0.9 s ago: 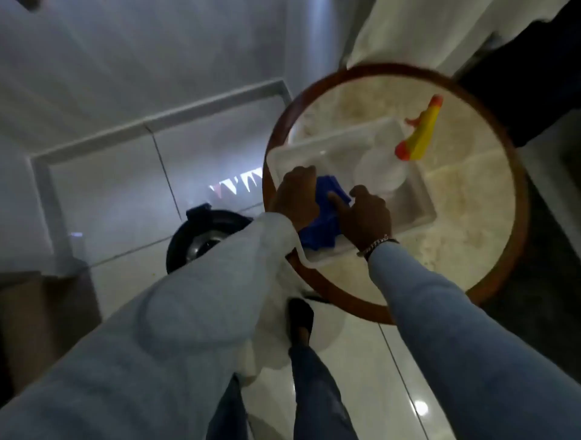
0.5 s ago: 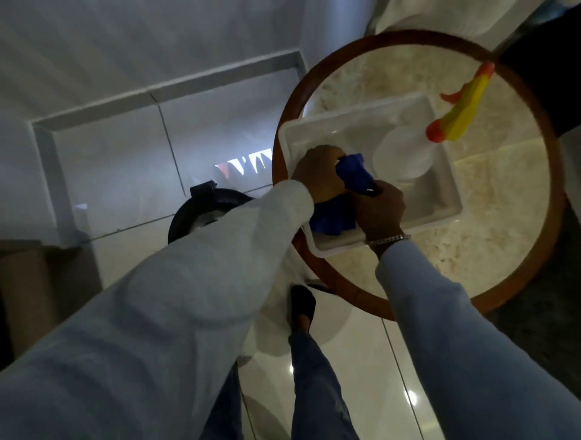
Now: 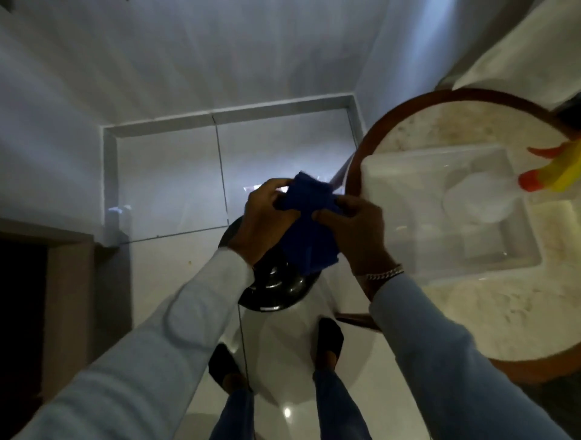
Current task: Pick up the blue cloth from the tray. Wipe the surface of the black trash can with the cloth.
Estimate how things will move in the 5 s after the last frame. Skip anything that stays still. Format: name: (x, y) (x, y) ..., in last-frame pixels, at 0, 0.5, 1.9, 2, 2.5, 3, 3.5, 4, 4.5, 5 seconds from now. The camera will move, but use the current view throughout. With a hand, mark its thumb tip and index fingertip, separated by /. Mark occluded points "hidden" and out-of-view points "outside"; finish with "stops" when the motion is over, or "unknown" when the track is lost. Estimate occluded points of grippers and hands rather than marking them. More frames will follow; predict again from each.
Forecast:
blue cloth: (309, 223) (286, 247) (280, 259) (283, 250) (267, 263) (260, 257) (240, 258) (237, 266) (270, 281) (255, 277)
left hand: (299, 210)/(295, 183) (261, 271)/(244, 228) (260, 287)/(247, 232) (261, 287)/(247, 232) (259, 283)/(246, 231) (281, 269)/(271, 244) (255, 260)/(242, 242) (246, 264)/(227, 254) (290, 288)/(272, 271) (269, 283)/(256, 260)
right hand: (316, 212)/(323, 202) (296, 241)/(306, 224) (268, 279)/(268, 259) (268, 264)/(273, 244) (286, 241)/(285, 223) (285, 239)/(285, 222) (285, 238)/(285, 222) (286, 237)/(287, 221) stops

